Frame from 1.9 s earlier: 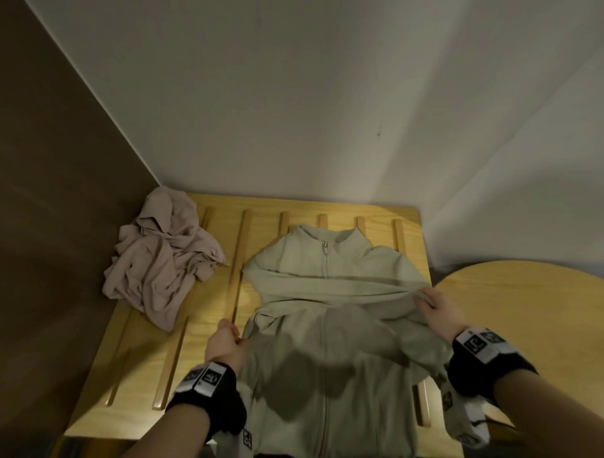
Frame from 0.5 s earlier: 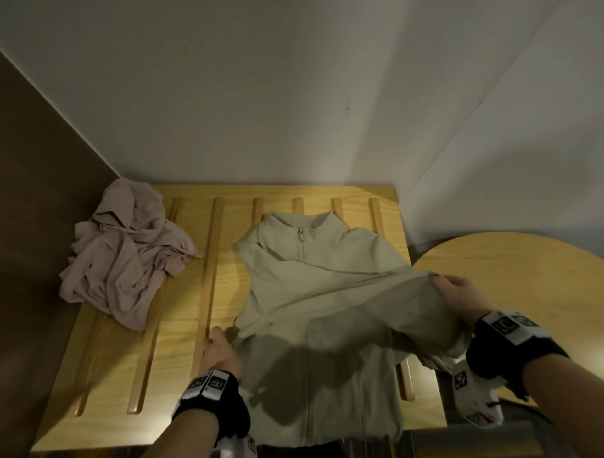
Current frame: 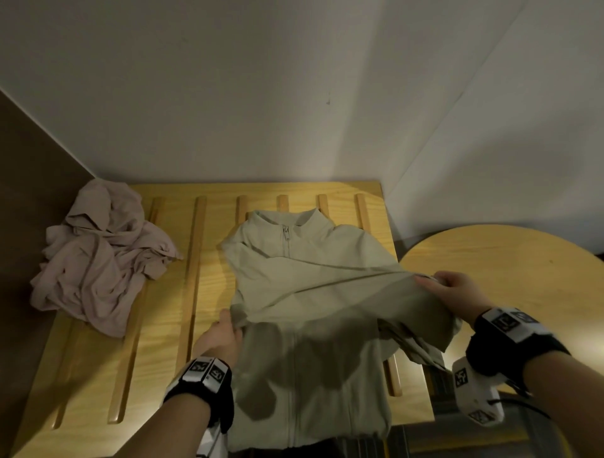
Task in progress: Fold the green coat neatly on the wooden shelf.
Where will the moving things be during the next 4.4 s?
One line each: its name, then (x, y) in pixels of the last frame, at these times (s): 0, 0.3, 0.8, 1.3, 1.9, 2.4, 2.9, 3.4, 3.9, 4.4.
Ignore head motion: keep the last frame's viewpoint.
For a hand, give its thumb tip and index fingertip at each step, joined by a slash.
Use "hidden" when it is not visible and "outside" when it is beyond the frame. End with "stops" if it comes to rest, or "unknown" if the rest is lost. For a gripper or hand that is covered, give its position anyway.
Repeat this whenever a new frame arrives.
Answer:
green zip-up coat: (300, 326) (297, 325) (295, 319) (295, 309) (292, 312) (294, 310) (296, 316) (296, 318) (294, 321) (297, 318)
left hand: (237, 322)/(228, 313) (202, 323)/(198, 331) (240, 318)/(235, 275) (202, 290)/(187, 254) (225, 299)/(235, 281) (248, 306)/(249, 286) (253, 316)/(251, 291) (268, 324)/(259, 296) (272, 327)/(258, 297) (274, 325)/(258, 296)
right hand: (413, 275)/(429, 296) (408, 272)/(408, 276) (391, 267)/(390, 272) (381, 256)/(389, 248) (367, 308)/(375, 292) (407, 273)/(408, 269) (409, 284)/(406, 278) (424, 280)/(443, 303) (404, 309)/(402, 304) (397, 276)/(410, 279)

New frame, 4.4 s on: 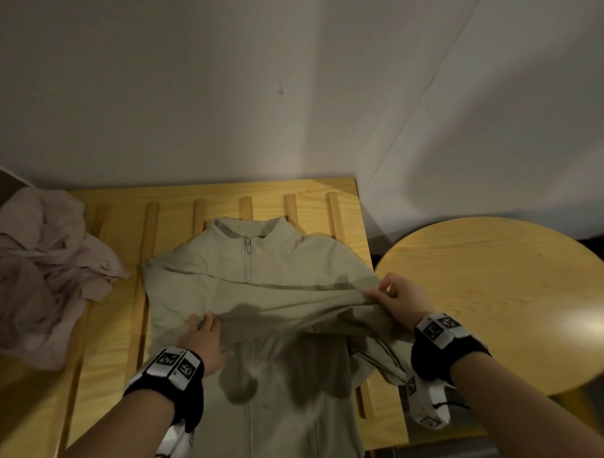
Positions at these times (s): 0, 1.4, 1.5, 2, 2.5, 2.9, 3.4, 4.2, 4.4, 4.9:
left hand: (231, 347)/(215, 313) (165, 272)/(153, 273) (153, 270)/(145, 266) (198, 321)/(196, 284) (188, 333)/(188, 303) (194, 334)/(195, 301) (267, 353)/(283, 310) (278, 362)/(287, 327) (281, 363)/(288, 327) (283, 365)/(288, 325)
right hand: (365, 289)/(379, 293) (387, 298)/(405, 304) (390, 301)/(397, 303) (397, 304)/(400, 300) (317, 261)/(323, 266) (338, 296)/(337, 301) (382, 365)/(397, 334) (460, 296)/(463, 286) (474, 307)/(511, 279) (495, 325)/(489, 331)

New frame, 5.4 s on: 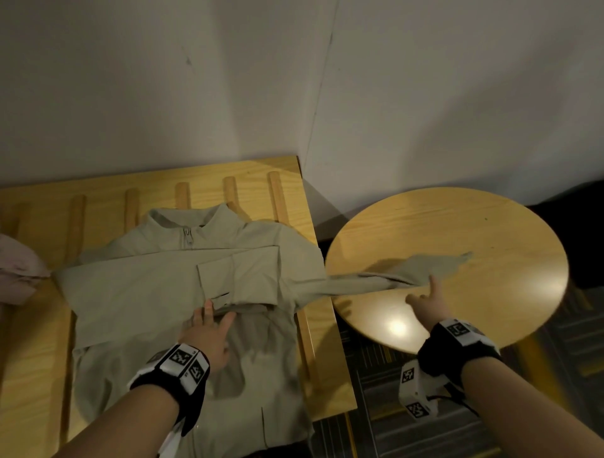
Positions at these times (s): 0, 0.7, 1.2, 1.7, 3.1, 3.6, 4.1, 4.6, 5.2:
green zip-up coat: (192, 329) (191, 325) (191, 324) (192, 323) (191, 322) (191, 320) (195, 320) (203, 317) (207, 313)
left hand: (228, 346)/(234, 306) (231, 349)/(235, 307) (234, 349)/(235, 305) (234, 348)/(236, 305) (236, 349)/(238, 303) (236, 349)/(235, 305) (273, 265)/(262, 271) (312, 261)/(306, 255) (331, 271)/(330, 262)
right hand: (407, 295)/(426, 274) (313, 305)/(310, 320) (311, 284)/(320, 282) (327, 294)/(324, 288) (340, 301)/(337, 293) (354, 296)/(358, 298) (354, 295)/(353, 292) (348, 309)/(353, 308) (351, 305)/(355, 305)

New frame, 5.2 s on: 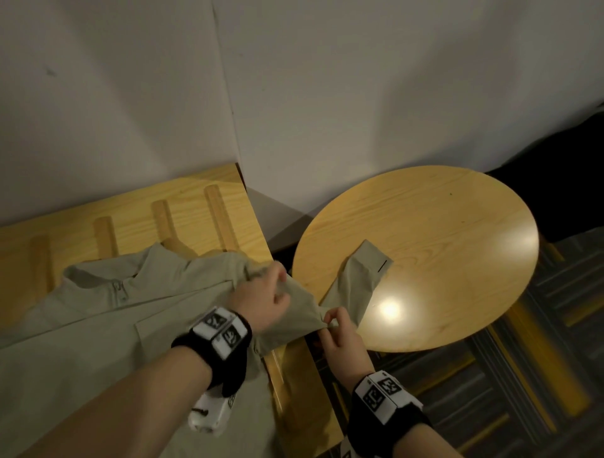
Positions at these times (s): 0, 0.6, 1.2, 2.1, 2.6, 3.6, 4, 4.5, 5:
green zip-up coat: (138, 378) (131, 382) (131, 378) outside (88, 439) (138, 400) (135, 403) (132, 408) (128, 414)
left hand: (287, 291)/(285, 280) (293, 320)/(289, 313) (261, 337)/(262, 335) (123, 408)/(111, 414) outside outside outside outside outside
right hand: (317, 324)/(320, 324) (303, 326)/(310, 267) (399, 263)/(426, 235) (155, 224)/(155, 101) outside (235, 359)/(257, 335) (255, 338)/(262, 309) (225, 338)/(225, 303) (212, 339)/(204, 309)

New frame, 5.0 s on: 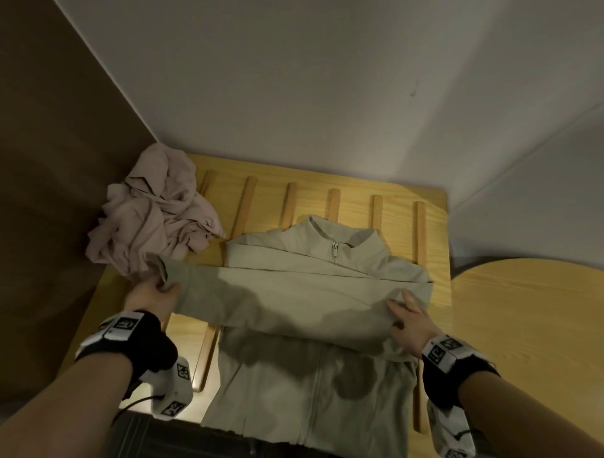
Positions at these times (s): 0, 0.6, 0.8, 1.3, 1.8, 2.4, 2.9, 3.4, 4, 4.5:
green zip-up coat: (321, 338) (322, 338) (322, 337) (322, 336) (323, 327) (329, 280) (329, 284) (330, 285) (329, 279) (331, 264)
left hand: (176, 284)/(166, 283) (298, 300)/(292, 308) (286, 305)/(286, 304) (244, 284)/(223, 272) (251, 278)/(243, 277) (260, 201)/(249, 203) (289, 272)/(294, 242) (287, 292)/(296, 254) (287, 278)/(295, 259) (319, 197)/(308, 206)
right hand: (391, 323)/(385, 296) (399, 341)/(397, 307) (403, 340)/(404, 307) (416, 318)/(432, 299) (408, 301)/(417, 297) (424, 217)/(434, 211) (397, 267)/(425, 250) (397, 291)/(421, 255) (398, 288)/(423, 246) (412, 284)/(425, 243)

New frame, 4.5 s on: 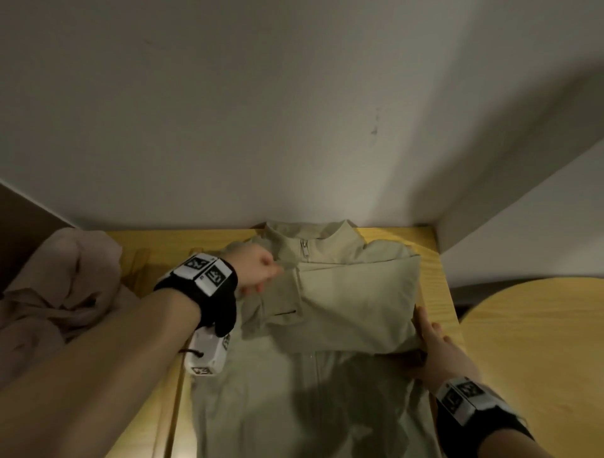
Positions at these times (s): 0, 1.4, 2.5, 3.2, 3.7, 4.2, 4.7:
green zip-up coat: (311, 354) (312, 350) (316, 364) (314, 367) (311, 375) (311, 382) (309, 377)
left hand: (282, 266)/(270, 280) (290, 254)/(280, 252) (325, 293)/(354, 263) (327, 331)/(335, 305) (327, 339)/(328, 298) (265, 318)/(250, 280) (233, 316)/(222, 288)
right hand: (420, 357)/(423, 299) (415, 367)/(422, 301) (415, 365)/(420, 300) (411, 366)/(420, 301) (402, 365)/(422, 297) (346, 339)/(338, 293) (342, 316)/(339, 295)

